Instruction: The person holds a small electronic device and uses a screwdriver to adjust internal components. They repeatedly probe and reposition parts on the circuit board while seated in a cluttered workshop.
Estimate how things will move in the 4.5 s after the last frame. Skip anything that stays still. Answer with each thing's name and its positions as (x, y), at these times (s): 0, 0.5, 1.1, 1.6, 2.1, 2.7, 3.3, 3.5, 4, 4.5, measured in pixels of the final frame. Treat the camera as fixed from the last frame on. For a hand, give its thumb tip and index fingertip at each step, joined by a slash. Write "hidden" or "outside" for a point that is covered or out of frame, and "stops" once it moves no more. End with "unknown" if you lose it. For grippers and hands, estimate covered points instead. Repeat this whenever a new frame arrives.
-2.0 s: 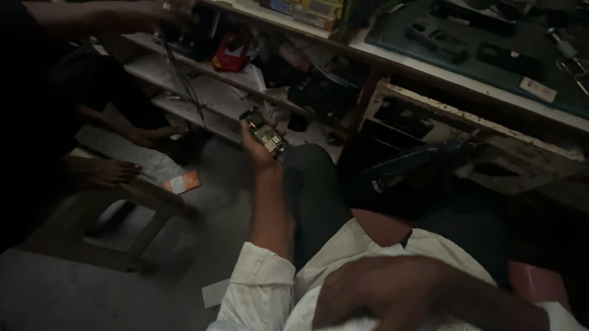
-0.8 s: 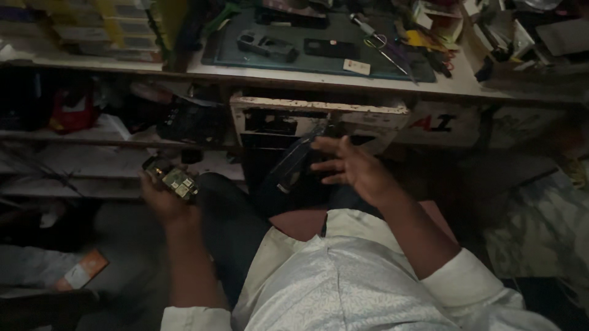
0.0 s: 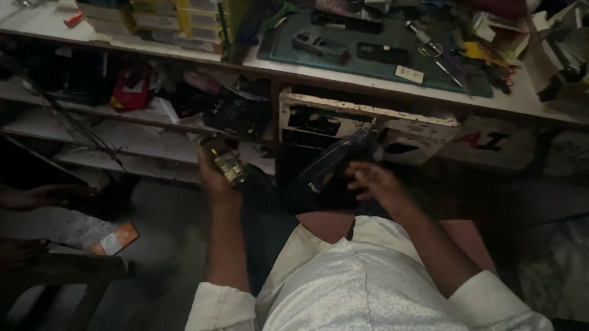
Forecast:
opened mobile phone with exposed circuit board: (224, 160) (265, 169) (306, 186) (313, 189) (312, 189) (312, 190) (314, 193) stops
left hand: (198, 151)/(218, 141) (241, 152)/(265, 152) (292, 169)/(309, 167) (308, 169)/(315, 169) (308, 171)/(316, 171) (310, 173)/(317, 173) (313, 175)/(318, 182) stops
right hand: (358, 176)/(354, 168) (336, 229)/(332, 218) (333, 229)/(329, 216) (338, 233)/(329, 218) (336, 237)/(331, 218) (334, 236)/(329, 221) (331, 235)/(329, 220) stops

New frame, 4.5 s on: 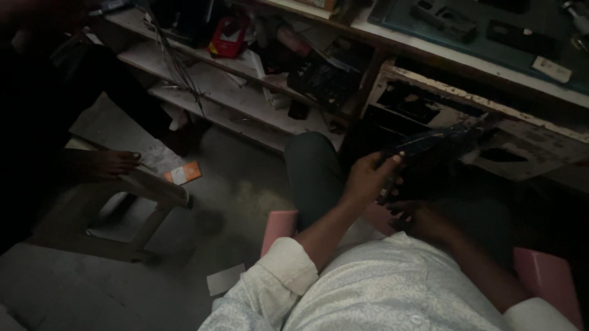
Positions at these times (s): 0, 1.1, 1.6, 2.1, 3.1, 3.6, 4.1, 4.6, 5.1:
opened mobile phone with exposed circuit board: (388, 178) (391, 177) (389, 179) (387, 177) (399, 188) (399, 194) (401, 194) (413, 180) (416, 180)
left hand: (396, 158)/(401, 163) (400, 154)/(403, 160) (397, 156)/(400, 162) (385, 155)/(399, 162) (390, 165)/(410, 176) (395, 170)/(410, 183) (414, 178)/(416, 180) (418, 181)/(420, 179) (422, 184)/(423, 178)
right hand: (390, 223)/(389, 207) (390, 222)/(390, 206) (393, 222)/(390, 209) (393, 222)/(391, 208) (427, 174)/(425, 162) (425, 174)/(421, 168) (426, 178)/(422, 167) (427, 185)/(430, 170) (429, 184)/(432, 171)

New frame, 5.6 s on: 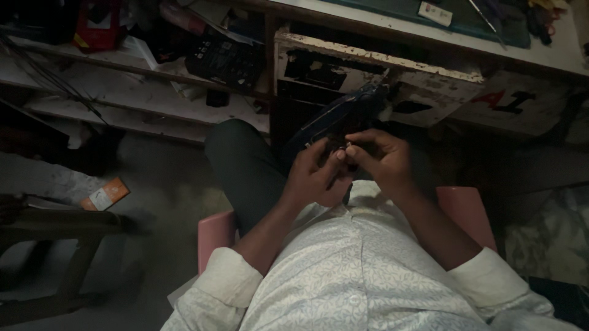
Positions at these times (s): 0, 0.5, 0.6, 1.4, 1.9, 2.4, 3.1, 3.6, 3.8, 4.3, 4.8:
opened mobile phone with exposed circuit board: (338, 153) (334, 166) (334, 166) (330, 169) (329, 170) (326, 170) (330, 168) stops
left hand: (342, 153)/(344, 151) (340, 148)/(342, 149) (340, 148)/(343, 149) (333, 146)/(342, 150) (337, 146)/(344, 153) (336, 148)/(340, 154) (332, 147)/(345, 158) (336, 147)/(344, 154) stops

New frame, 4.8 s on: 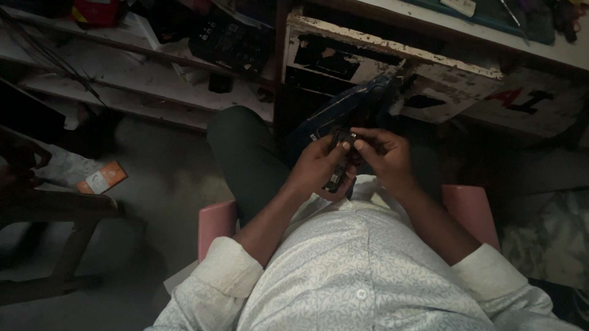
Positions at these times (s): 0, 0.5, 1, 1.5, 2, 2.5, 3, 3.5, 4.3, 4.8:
left hand: (346, 142)/(350, 148) (347, 144)/(350, 146) (351, 149)/(350, 149) (346, 143)/(352, 151) (346, 142)/(353, 151) (343, 141)/(353, 152) (336, 140)/(352, 151) (340, 139)/(352, 146) (338, 136)/(350, 144) (329, 135)/(351, 142)
right hand: (358, 144)/(354, 133) (358, 145)/(355, 133) (361, 144)/(357, 136) (363, 142)/(355, 134) (363, 144)/(354, 134) (361, 145)/(353, 134) (360, 145)/(353, 133) (358, 147)/(355, 128) (362, 143)/(362, 121) (364, 142)/(362, 122)

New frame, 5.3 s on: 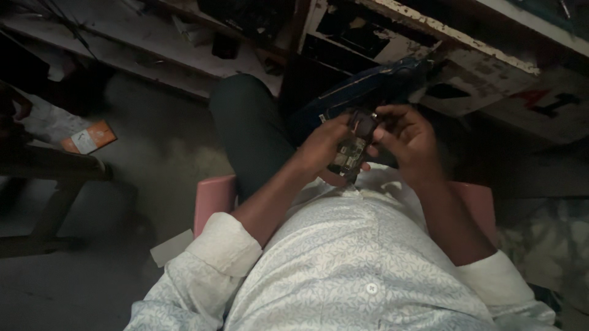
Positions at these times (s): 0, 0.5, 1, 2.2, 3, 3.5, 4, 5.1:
left hand: (352, 125)/(369, 124) (351, 133)/(367, 120) (350, 132)/(367, 128) (353, 126)/(371, 130) (365, 131)/(372, 124) (363, 130)/(369, 121) (367, 134)/(370, 119) (358, 127)/(370, 119)
right hand: (376, 134)/(380, 111) (376, 138)/(375, 116) (372, 147)/(372, 127) (386, 145)/(389, 134) (381, 137)/(385, 128) (378, 136)/(383, 127) (383, 133)/(386, 126) (385, 136)/(383, 128)

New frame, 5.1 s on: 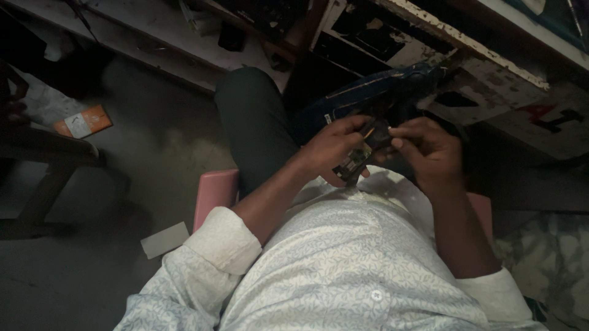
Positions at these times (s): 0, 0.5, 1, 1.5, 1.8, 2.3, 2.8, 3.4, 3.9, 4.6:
left hand: (366, 131)/(379, 123) (362, 133)/(377, 121) (374, 135)/(381, 125) (373, 133)/(379, 124) (370, 131)/(379, 122) (371, 128)/(381, 125) (373, 129)/(380, 129) stops
right hand: (394, 142)/(393, 134) (391, 140)/(391, 132) (390, 141)/(390, 133) (388, 140)/(388, 131) (398, 133)/(398, 126) (398, 136)/(399, 124) (392, 142)/(398, 121) (385, 144)/(394, 118) stops

